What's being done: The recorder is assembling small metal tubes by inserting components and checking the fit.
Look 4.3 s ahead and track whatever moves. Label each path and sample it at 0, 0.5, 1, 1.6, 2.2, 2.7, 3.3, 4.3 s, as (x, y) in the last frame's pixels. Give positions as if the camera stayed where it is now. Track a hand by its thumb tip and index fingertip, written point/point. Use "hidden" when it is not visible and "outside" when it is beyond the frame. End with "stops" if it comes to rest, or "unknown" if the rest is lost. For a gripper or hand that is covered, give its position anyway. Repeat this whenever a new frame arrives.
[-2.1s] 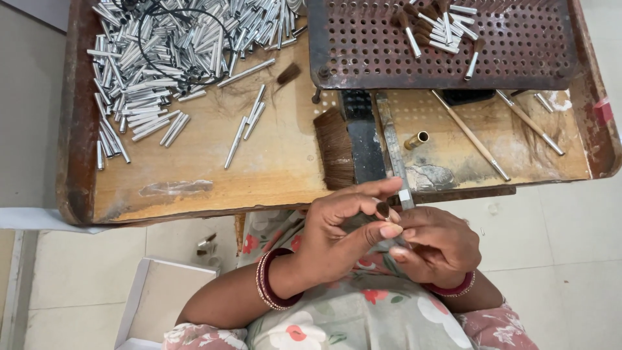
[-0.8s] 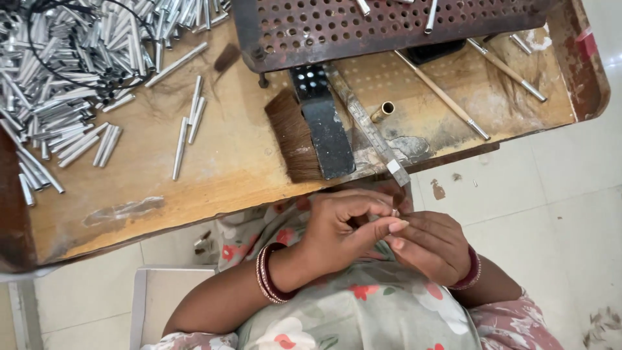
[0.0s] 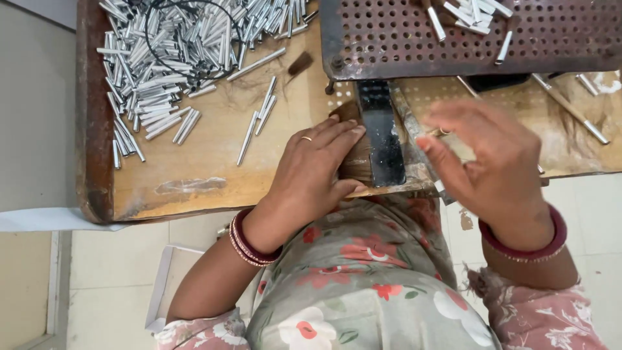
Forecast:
tuft of brown bristles: hidden hidden hidden (385, 164) (395, 190) (398, 186) (461, 139) (452, 134)
left hand: (359, 195)/(360, 129) (304, 186)/(293, 120) (324, 178)/(319, 148) (343, 185)/(342, 173) (395, 197)/(385, 202) (370, 189)/(368, 197) (390, 148)/(373, 131) (425, 151)/(455, 75)
right hand: (420, 138)/(433, 123) (375, 184)/(386, 172) (357, 169)/(364, 171) (384, 165)/(391, 161) (399, 209)/(408, 187) (412, 224)/(417, 190) (473, 140)/(471, 141) (439, 178)/(464, 114)

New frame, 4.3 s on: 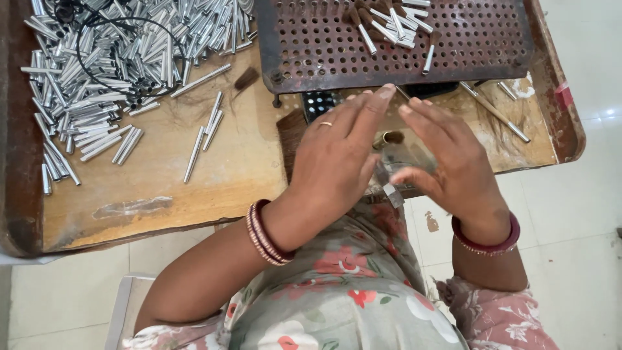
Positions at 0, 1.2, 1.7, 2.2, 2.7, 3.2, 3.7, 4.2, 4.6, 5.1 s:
tuft of brown bristles: (394, 137) (390, 136) (393, 129) (399, 137) (406, 147) (389, 193) (381, 195) (411, 182) (386, 191) (383, 206)
small brass cylinder: (381, 141) (399, 140) (402, 133) (386, 134) (378, 141) stops
left hand: (371, 155)/(384, 84) (261, 157)/(268, 176) (264, 158)/(251, 151) (262, 161)/(252, 160) (330, 177)/(321, 163) (377, 190)/(374, 195) (365, 196)/(363, 204) (150, 109)/(150, 107) (246, 138)/(242, 126) (350, 212)/(353, 200)
right hand: (388, 180)/(402, 118) (379, 142)/(395, 131) (378, 140)/(395, 132) (378, 139)/(396, 126) (417, 142)/(415, 143) (412, 201)/(401, 182) (385, 192)/(391, 193) (422, 177)/(428, 169) (395, 188)/(401, 177) (395, 206)/(391, 198)

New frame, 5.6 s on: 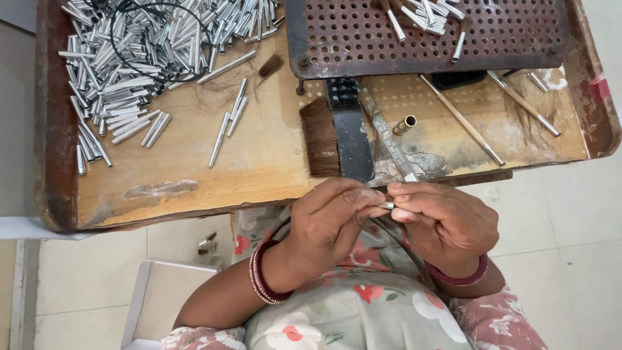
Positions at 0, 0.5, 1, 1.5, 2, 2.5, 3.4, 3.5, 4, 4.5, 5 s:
short silver tube: (385, 205) (377, 202) (385, 207) (351, 182) (332, 164) (338, 172) (382, 223) (381, 223) (387, 219) (426, 215) (428, 212)
tuft of brown bristles: (398, 205) (402, 202) hidden hidden hidden (319, 162) (353, 188) (357, 192) (377, 208) (418, 199) (419, 200)
wooden stick with metal tip: (462, 120) (462, 120) (462, 120) (454, 111) (404, 202) (446, 146) (448, 123) stops
left hand: (369, 206)/(375, 194) (368, 205)/(365, 194) (378, 215)/(375, 202) (359, 197)/(358, 185) (330, 174)/(333, 161) (331, 180)/(334, 177) (358, 209)/(364, 207) (359, 209)/(363, 209) (383, 226)/(377, 217) (393, 248)/(379, 231) (394, 246)/(375, 232)
right hand: (395, 202)/(407, 197) (404, 223)/(414, 182) (402, 271)/(401, 183) (445, 135)/(459, 123) (412, 202)/(422, 196) (446, 159)/(454, 153) (383, 231)/(388, 213) (384, 232)/(389, 214) (388, 239)/(400, 228) (433, 217)/(432, 212) (437, 216)/(434, 211)

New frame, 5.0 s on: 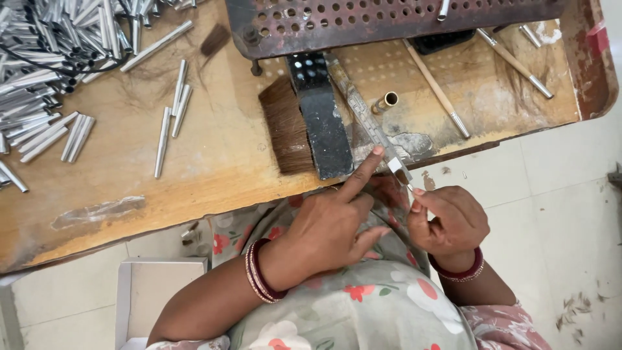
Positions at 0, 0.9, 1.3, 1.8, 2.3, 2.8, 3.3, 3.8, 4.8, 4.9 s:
short silver tube: (413, 191) outside stops
tuft of brown bristles: (402, 178) hidden hidden hidden outside stops
tuft of brown bristles: hidden hidden hidden (293, 162) (336, 172) (342, 191) (354, 191) (425, 113) (398, 114) (398, 114)
left hand: (376, 232)/(356, 218) (322, 194)/(254, 99) (232, 192)/(180, 119) (296, 179)/(286, 154) (295, 188)/(278, 162) (341, 203)/(334, 211) (337, 200)/(337, 203) (348, 155)/(306, 106) (374, 136)/(382, 55) (362, 135)/(348, 68)
right hand: (423, 195)/(420, 191) (341, 153)/(345, 140) (308, 171)/(307, 160) (303, 156)/(315, 152) (347, 179)/(360, 168) (343, 202)/(350, 180) (353, 230)/(362, 175) (439, 111)/(436, 110) (383, 170)/(410, 94) (382, 162)/(420, 87)

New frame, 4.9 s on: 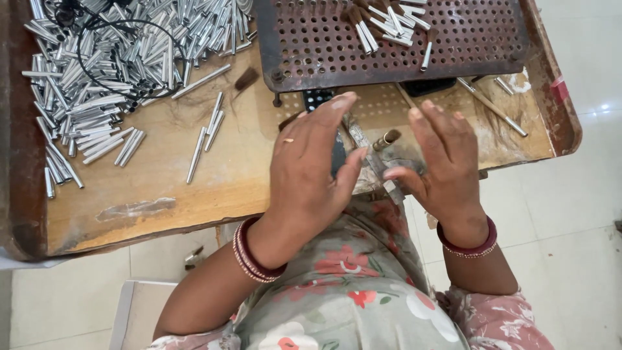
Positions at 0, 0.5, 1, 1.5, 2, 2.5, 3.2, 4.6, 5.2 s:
short silver tube: hidden hidden hidden hidden hidden hidden hidden (353, 201) (369, 210)
tuft of brown bristles: (393, 135) (394, 129) (391, 131) (392, 130) (392, 130) (400, 176) (388, 194) (380, 203) (387, 208)
small brass cylinder: (382, 143) (407, 133) (401, 132) (397, 131) (390, 135) (383, 134) stops
left hand: (362, 151)/(349, 98) (281, 155)/(273, 170) (279, 153)/(269, 150) (274, 153)/(268, 156) (275, 157)/(267, 158) (370, 180)/(369, 163) (380, 192)/(383, 198) (335, 212)/(344, 191) (354, 213)/(356, 203)
right hand: (380, 178)/(408, 116) (385, 137)/(397, 125) (385, 136)/(401, 127) (381, 136)/(397, 128) (392, 122)/(399, 120) (429, 174)/(419, 170) (383, 190)/(394, 182) (392, 196)/(392, 184) (395, 206)/(391, 200)

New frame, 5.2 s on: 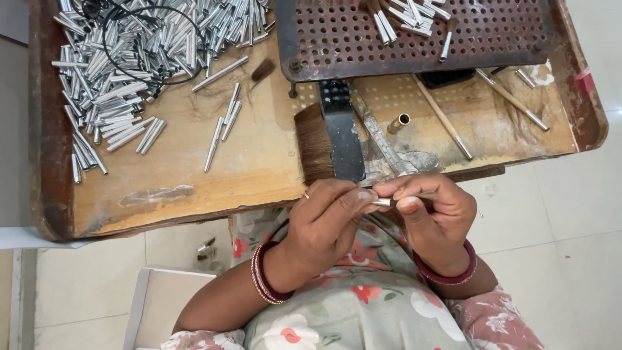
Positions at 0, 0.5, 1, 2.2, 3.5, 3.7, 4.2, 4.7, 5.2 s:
short silver tube: (381, 201) (379, 208) (375, 207) (318, 167) (378, 218) (372, 221) (365, 223) (367, 213) (409, 209)
tuft of brown bristles: (398, 201) (393, 208) (395, 207) hidden (360, 209) (361, 208) (361, 204) (362, 201) (402, 193)
wooden stick with metal tip: (442, 117) (442, 117) (442, 117) (437, 192) (432, 122) stops
left hand: (366, 204)/(368, 193) (363, 209)/(367, 198) (364, 210)/(361, 202) (315, 173)/(317, 163) (365, 222)/(364, 207) (354, 213)/(356, 206) (344, 202)/(347, 210) (368, 222)/(364, 218) (394, 230)/(393, 209)
right hand: (407, 199)/(403, 194) (386, 217)/(395, 201) (394, 226)/(401, 187) (447, 182)/(454, 178) (378, 227)/(381, 206) (374, 228)/(376, 208) (369, 231)/(376, 219) (368, 222)/(375, 216) (406, 219)/(416, 210)

